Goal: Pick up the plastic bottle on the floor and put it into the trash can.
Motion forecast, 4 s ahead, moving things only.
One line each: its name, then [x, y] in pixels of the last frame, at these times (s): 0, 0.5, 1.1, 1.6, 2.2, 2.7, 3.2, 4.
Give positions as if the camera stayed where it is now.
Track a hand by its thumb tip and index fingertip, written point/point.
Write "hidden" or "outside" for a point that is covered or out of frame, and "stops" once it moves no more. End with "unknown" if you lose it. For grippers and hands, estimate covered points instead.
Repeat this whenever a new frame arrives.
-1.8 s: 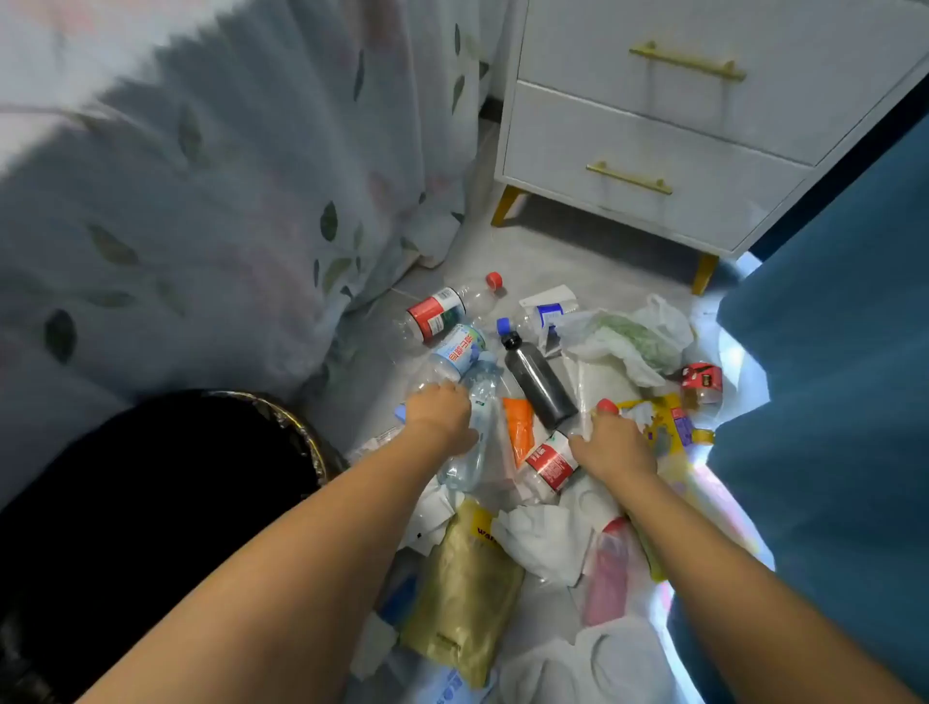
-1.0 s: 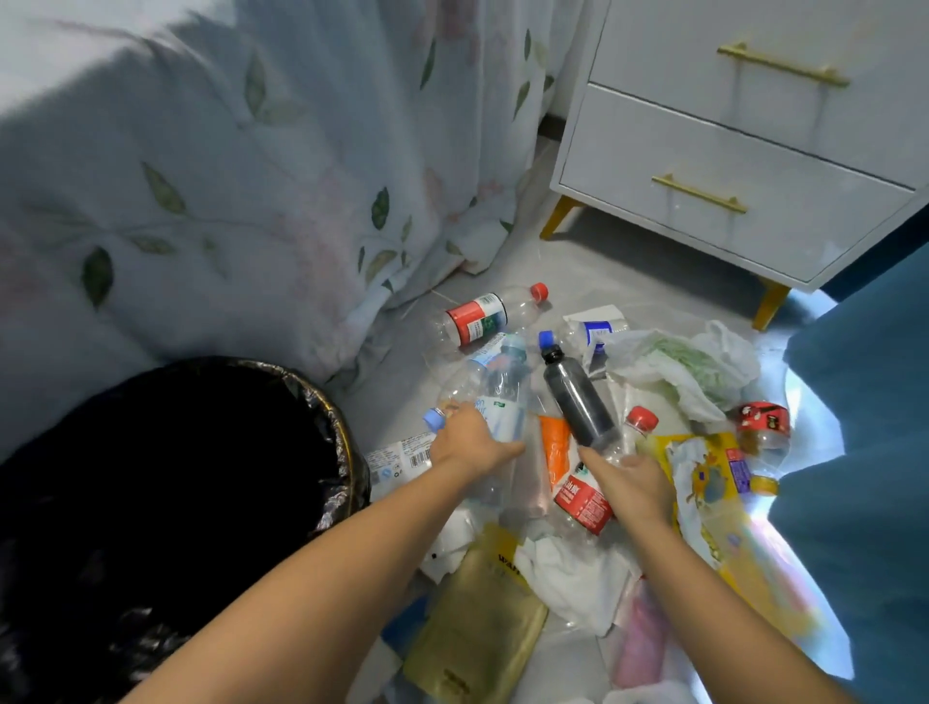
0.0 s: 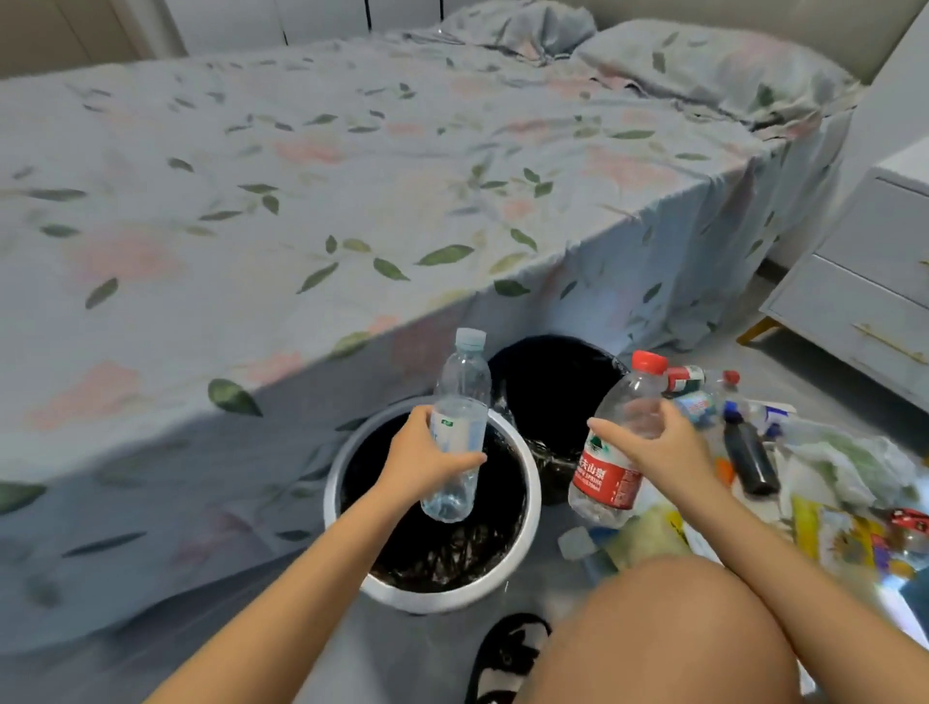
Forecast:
clear bottle with pale cap: [459, 427] [426, 495] [432, 510] [432, 524] stops
red-capped bottle with red label: [615, 447] [615, 461] [586, 458] [450, 434] [464, 517] [475, 521] stops
left hand: [486, 454]/[450, 417] [455, 511]/[412, 485] [455, 508]/[413, 506] [425, 485]/[412, 475] [402, 496]/[401, 486] [419, 556]/[404, 567] [432, 547]/[410, 568] [703, 391]/[694, 370]
right hand: [593, 423]/[620, 411] [594, 441]/[615, 422] [565, 440]/[584, 421] [423, 428]/[444, 406] [435, 510]/[464, 488] [450, 478]/[454, 483] [674, 464]/[672, 467] [734, 423]/[741, 416]

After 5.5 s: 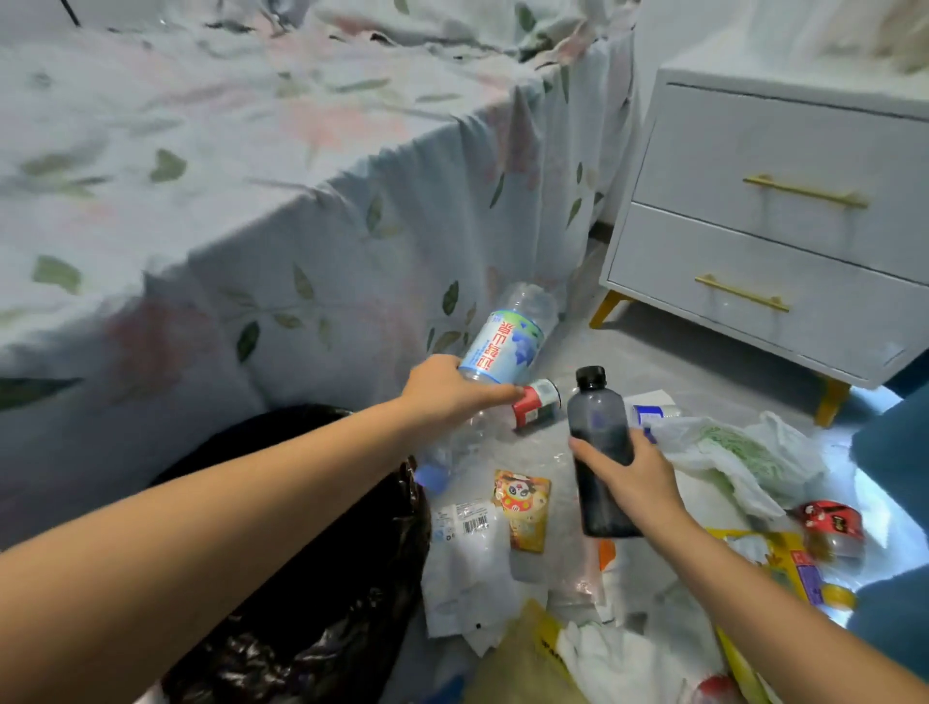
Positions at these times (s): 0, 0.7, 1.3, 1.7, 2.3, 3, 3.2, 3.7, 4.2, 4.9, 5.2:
bottle with light blue label: [488, 375] outside outside outside outside outside stops
dark bottle with black cap: [602, 454] outside outside outside outside outside outside outside outside hidden hidden
left hand: [524, 389]/[487, 388] outside outside outside outside outside outside outside outside [176, 590]/[212, 520] [471, 451]/[470, 423]
right hand: [573, 439]/[594, 430] outside outside outside outside outside outside outside outside [432, 594]/[438, 636] [608, 502]/[607, 521]

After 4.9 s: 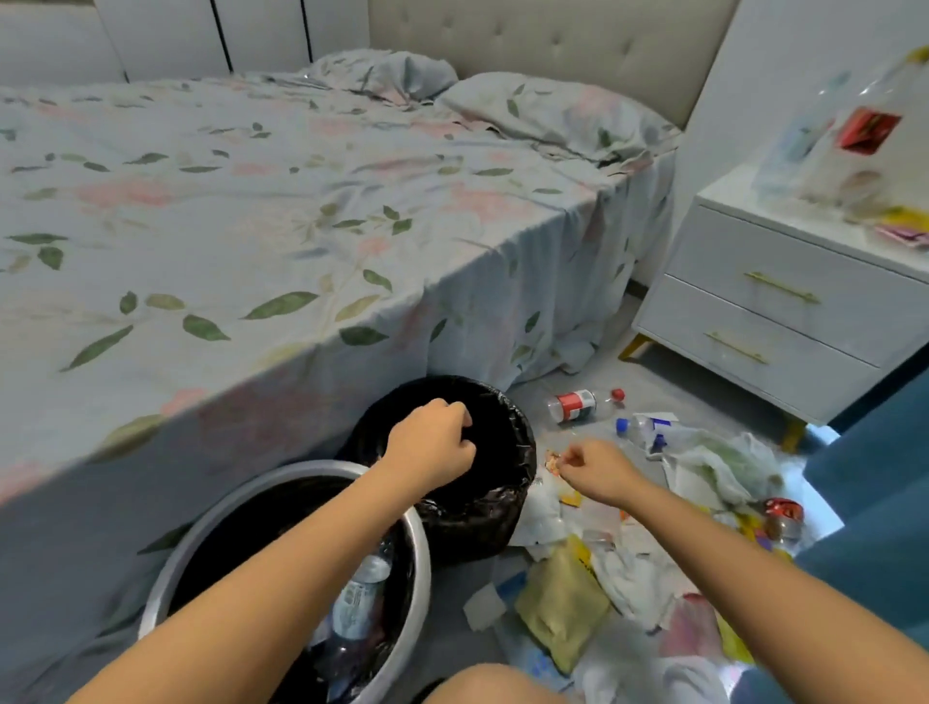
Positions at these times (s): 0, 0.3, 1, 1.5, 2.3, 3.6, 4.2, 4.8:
red-capped bottle with red label: [579, 405] [579, 405] [588, 401] [583, 374] [582, 347] [300, 567] [314, 592] [303, 631]
small bottle with dark blue cap and label: [649, 431] [649, 431] [649, 431] [642, 432] [638, 390] [445, 465] [480, 502] [318, 549]
left hand: [466, 434]/[466, 412] [572, 410]/[566, 397] [583, 422]/[568, 400] [585, 394]/[570, 377] [590, 372]/[565, 360] [347, 590]/[305, 593] [356, 622]/[322, 615] [254, 602]/[259, 590]
right hand: [563, 468]/[569, 484] [644, 454]/[643, 464] [632, 485]/[622, 475] [634, 413]/[643, 384] [621, 381]/[649, 372] [403, 446]/[416, 434] [437, 489]/[451, 468] [271, 544]/[323, 506]

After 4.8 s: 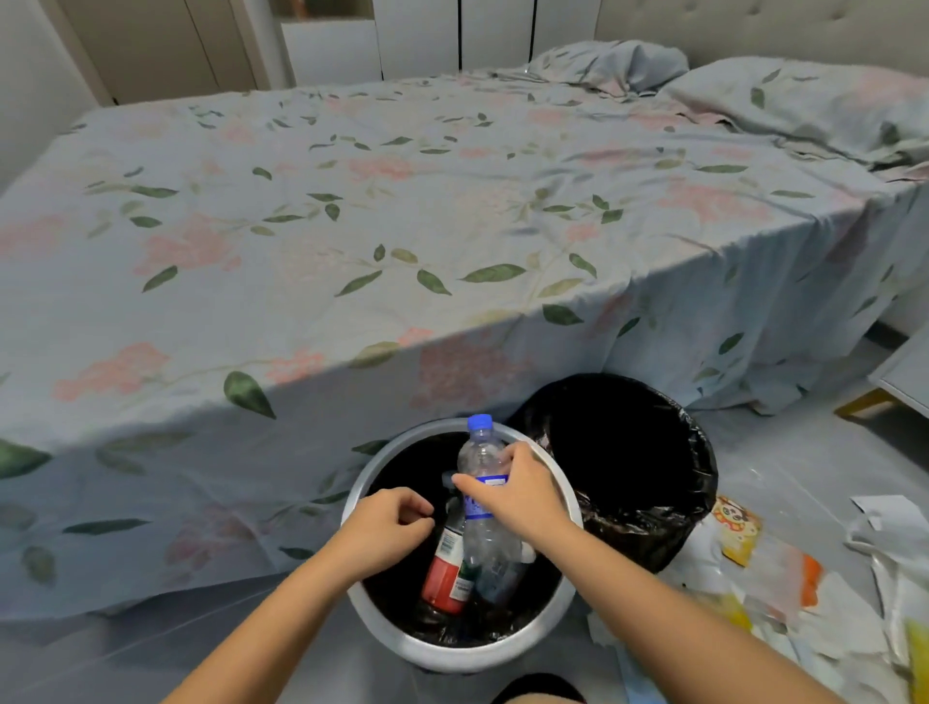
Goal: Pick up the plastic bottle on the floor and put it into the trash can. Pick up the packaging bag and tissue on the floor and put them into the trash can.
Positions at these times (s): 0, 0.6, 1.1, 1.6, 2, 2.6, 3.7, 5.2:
small bottle with dark blue cap and label: [486, 496] [420, 528] [428, 528] stops
yellow-capped bottle with red label: outside outside outside outside outside outside [814, 462] [487, 488]
left hand: [428, 520]/[433, 513] [401, 543]/[408, 538] [447, 514]/[456, 511] [722, 492]/[720, 494] [851, 571]/[840, 581] [830, 548]/[822, 550] [809, 515]/[784, 451] [702, 488]/[674, 454]
right hand: [453, 476]/[496, 461] [395, 514]/[443, 491] [451, 510]/[455, 492] [901, 576]/[900, 596] outside outside [858, 511]/[861, 475] [790, 626]/[790, 636]

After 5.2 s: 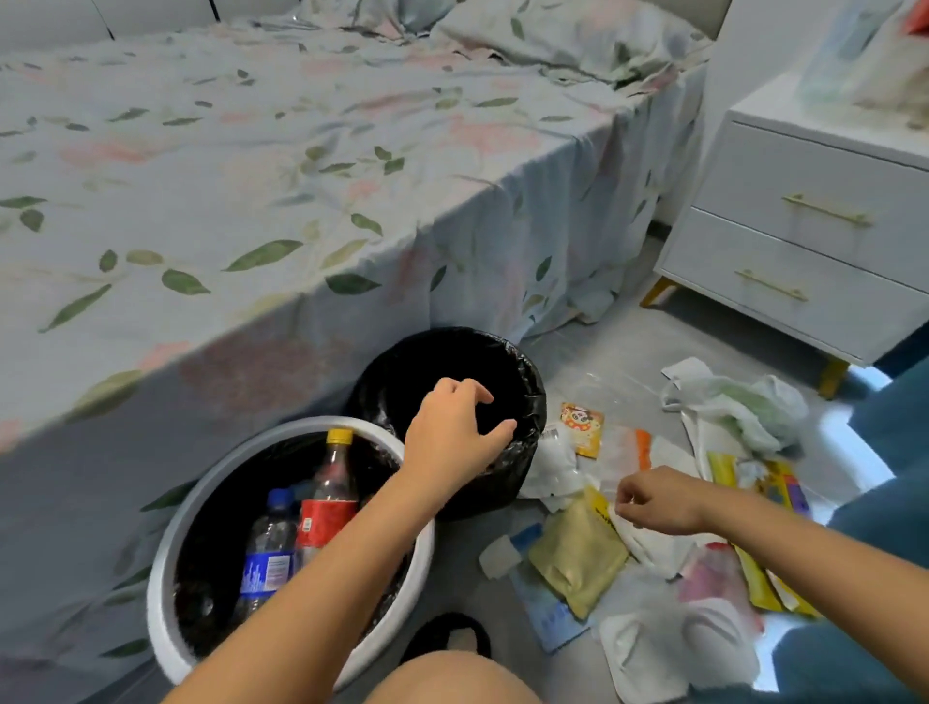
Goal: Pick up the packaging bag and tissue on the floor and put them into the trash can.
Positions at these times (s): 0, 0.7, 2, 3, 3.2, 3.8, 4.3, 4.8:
white packaging bag with barcode: [552, 464] [548, 449] [623, 417] [586, 335] [572, 351] [590, 366] [580, 401] [543, 334]
left hand: [513, 416]/[489, 392] [587, 453]/[534, 427] [637, 395]/[621, 401] [530, 262]/[541, 314] [548, 319]/[536, 339] [530, 338]/[548, 333] [537, 330]/[555, 361] [527, 335]/[527, 342]
right hand: [614, 503]/[619, 510] [649, 501]/[640, 497] [665, 489]/[658, 486] [619, 356]/[597, 342] [596, 359]/[592, 331] [634, 354]/[624, 341] [582, 398]/[593, 347] [556, 318]/[553, 304]

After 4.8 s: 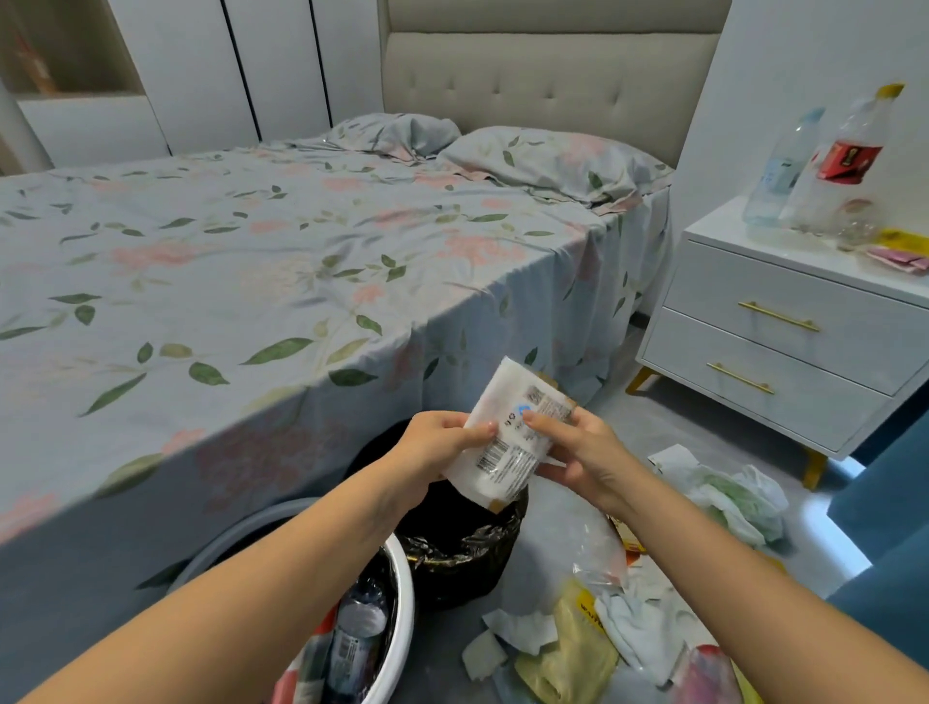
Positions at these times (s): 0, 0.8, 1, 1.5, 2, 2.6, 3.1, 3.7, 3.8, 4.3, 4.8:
white packaging bag with barcode: [508, 434] [448, 504] [449, 519] [439, 531] [463, 532] stops
yellow panda snack packet: [623, 522] [623, 522] [623, 522] [623, 522] [620, 526] [584, 453] [499, 476] [443, 525] [431, 531] [445, 509] [445, 509]
clear plastic zip bag: [597, 552] [597, 552] [597, 552] [597, 552] [597, 552] [597, 552] [597, 552] [590, 553] [590, 554] [577, 463] [496, 437]
left hand: [499, 431]/[500, 437] [442, 499]/[428, 505] [445, 514]/[424, 517] [435, 513]/[432, 491] [492, 455]/[486, 460] [555, 440]/[541, 428] [499, 474]/[491, 477] [444, 514]/[429, 505] [435, 526]/[422, 518] [520, 422]/[506, 415] [499, 448]/[500, 446]
right hand: [521, 419]/[521, 405] [569, 466]/[563, 467] [572, 486]/[565, 489] [623, 522]/[621, 525] [615, 526]/[642, 524] [596, 446]/[592, 446] [577, 451]/[572, 457] [583, 549]/[618, 546] [587, 553]/[613, 551] [578, 468]/[575, 467] [527, 434]/[524, 431]

